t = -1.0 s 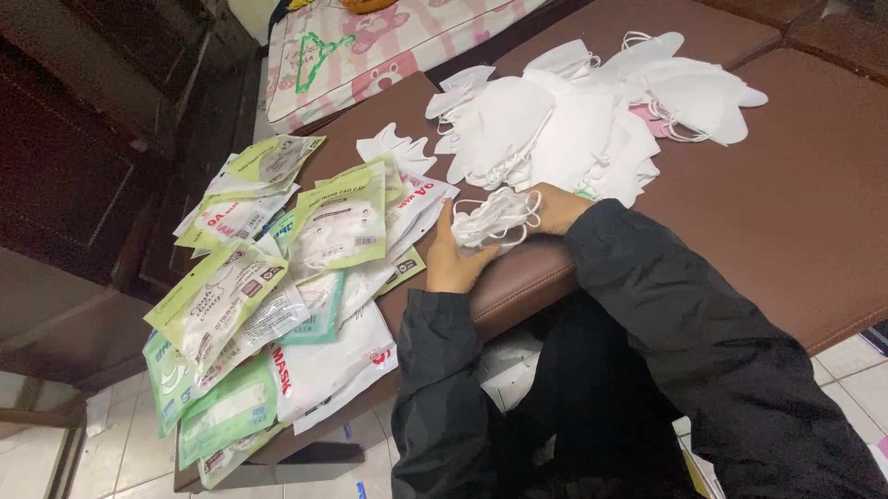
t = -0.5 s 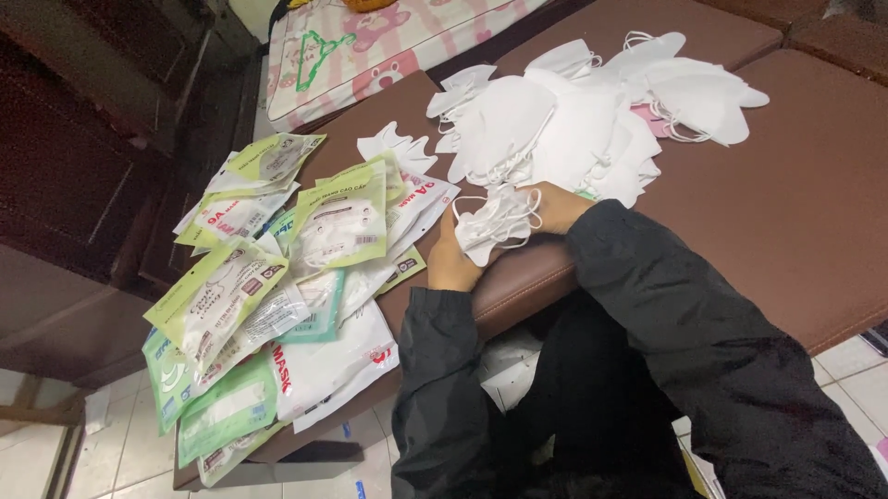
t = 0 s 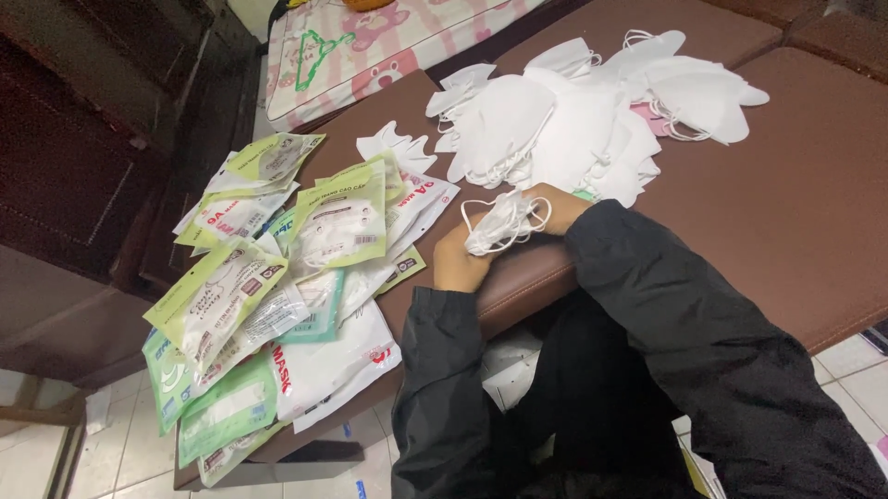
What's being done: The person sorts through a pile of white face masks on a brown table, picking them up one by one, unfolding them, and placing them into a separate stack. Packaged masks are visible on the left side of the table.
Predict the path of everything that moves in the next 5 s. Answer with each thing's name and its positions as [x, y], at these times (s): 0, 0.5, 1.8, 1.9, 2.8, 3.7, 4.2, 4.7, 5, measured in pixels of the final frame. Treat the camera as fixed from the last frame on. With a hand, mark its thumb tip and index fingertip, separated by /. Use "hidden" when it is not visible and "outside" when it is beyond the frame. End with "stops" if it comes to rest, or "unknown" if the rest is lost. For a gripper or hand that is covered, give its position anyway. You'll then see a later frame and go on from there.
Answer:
stack of white face masks: [499, 223] [504, 225] [503, 227] [504, 226] [441, 211] stops
left hand: [506, 238]/[494, 211] [504, 230]/[501, 218] [496, 231]/[501, 229] [496, 233]/[500, 229] [422, 208]/[433, 194] [423, 209]/[434, 191] unknown
right hand: [502, 231]/[497, 213] [505, 234]/[499, 216] [504, 233]/[498, 218] [504, 234]/[498, 219] [482, 229]/[472, 211] [476, 203]/[463, 196] [480, 205]/[474, 168] [470, 224]/[462, 197] [474, 218]/[465, 176]

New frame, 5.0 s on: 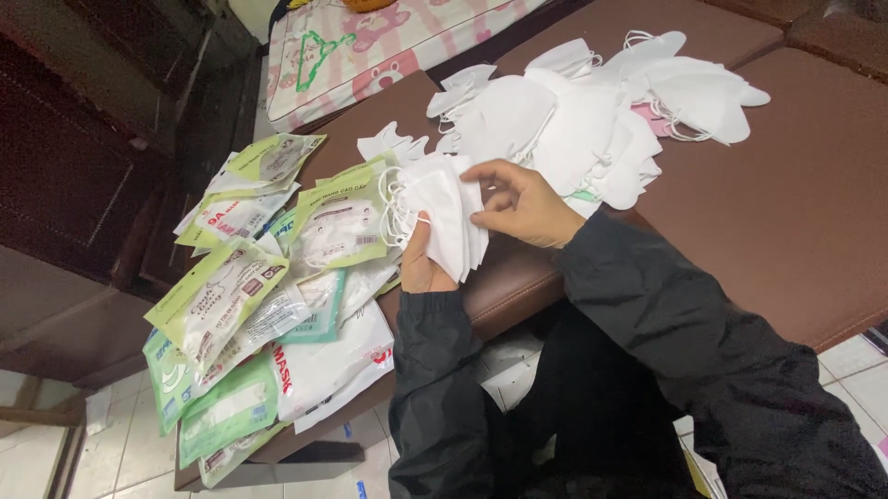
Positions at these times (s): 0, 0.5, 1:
right hand: [475, 218]/[465, 176] [469, 229]/[459, 201] [474, 225]/[461, 157]

